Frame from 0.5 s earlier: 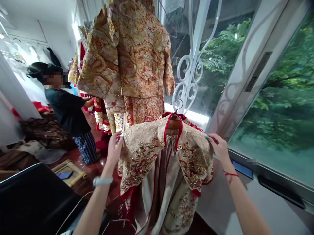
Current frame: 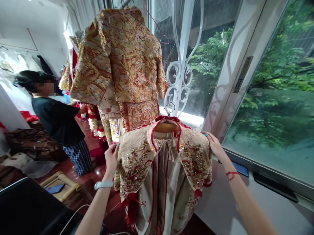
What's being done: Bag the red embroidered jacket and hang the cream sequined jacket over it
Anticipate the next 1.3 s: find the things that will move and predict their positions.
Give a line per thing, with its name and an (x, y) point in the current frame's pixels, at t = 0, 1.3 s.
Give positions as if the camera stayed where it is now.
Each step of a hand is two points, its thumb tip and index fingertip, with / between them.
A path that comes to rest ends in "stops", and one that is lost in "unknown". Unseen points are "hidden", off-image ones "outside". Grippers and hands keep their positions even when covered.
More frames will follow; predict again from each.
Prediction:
left hand: (119, 143)/(120, 145) (165, 199)/(165, 183)
right hand: (206, 134)/(202, 134) (171, 203)/(164, 194)

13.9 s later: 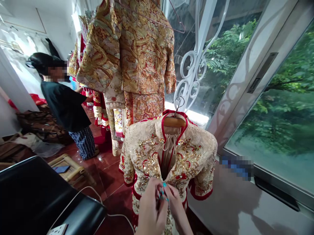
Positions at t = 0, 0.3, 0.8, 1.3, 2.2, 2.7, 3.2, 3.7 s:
cream sequined jacket with red trim: (168, 163) (167, 163) (167, 164) (168, 159) (171, 156) (169, 160) (167, 166) (169, 158)
left hand: (163, 199)/(162, 189) (164, 195)/(165, 190) (164, 180)/(166, 183) (157, 176)/(157, 178) (128, 147)/(129, 142) (138, 179)/(139, 181) (125, 193)/(123, 197) (124, 140)/(123, 141)
right hand: (165, 185)/(163, 187) (165, 185)/(164, 193) (170, 160)/(171, 168) (196, 141)/(192, 141) (210, 129)/(208, 130) (190, 185)/(191, 188) (207, 182)/(209, 182) (208, 135)/(207, 133)

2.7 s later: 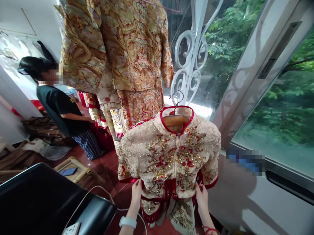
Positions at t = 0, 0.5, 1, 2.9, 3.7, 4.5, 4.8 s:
cream sequined jacket with red trim: (172, 160) (170, 166) (171, 161) (167, 165) (164, 165) (172, 159) (171, 163)
left hand: (140, 182)/(142, 183) (128, 198)/(126, 201) (119, 146)/(119, 147) (139, 195)/(140, 194) unknown
right hand: (196, 185)/(197, 188) (214, 181)/(216, 181) (213, 132)/(211, 129) (202, 157)/(201, 159) (173, 170)/(170, 163) (216, 124)/(216, 126) (220, 132)/(217, 131)

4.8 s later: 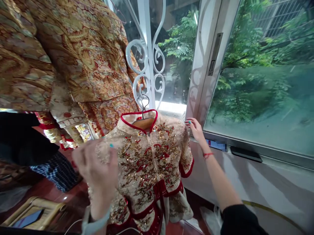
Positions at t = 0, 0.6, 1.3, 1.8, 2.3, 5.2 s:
cream sequined jacket with red trim: (147, 166) (150, 165) (151, 163) (149, 160) (148, 163) (143, 170)
left hand: (115, 144)/(112, 139) (175, 116)/(172, 120) (183, 119)/(180, 120) (119, 133)/(120, 129) (94, 148)/(93, 155) (185, 134)/(188, 124)
right hand: (189, 126)/(187, 125) (187, 183)/(190, 191) (184, 126)/(181, 125) (181, 124)/(179, 116) (168, 119)/(170, 121) unknown

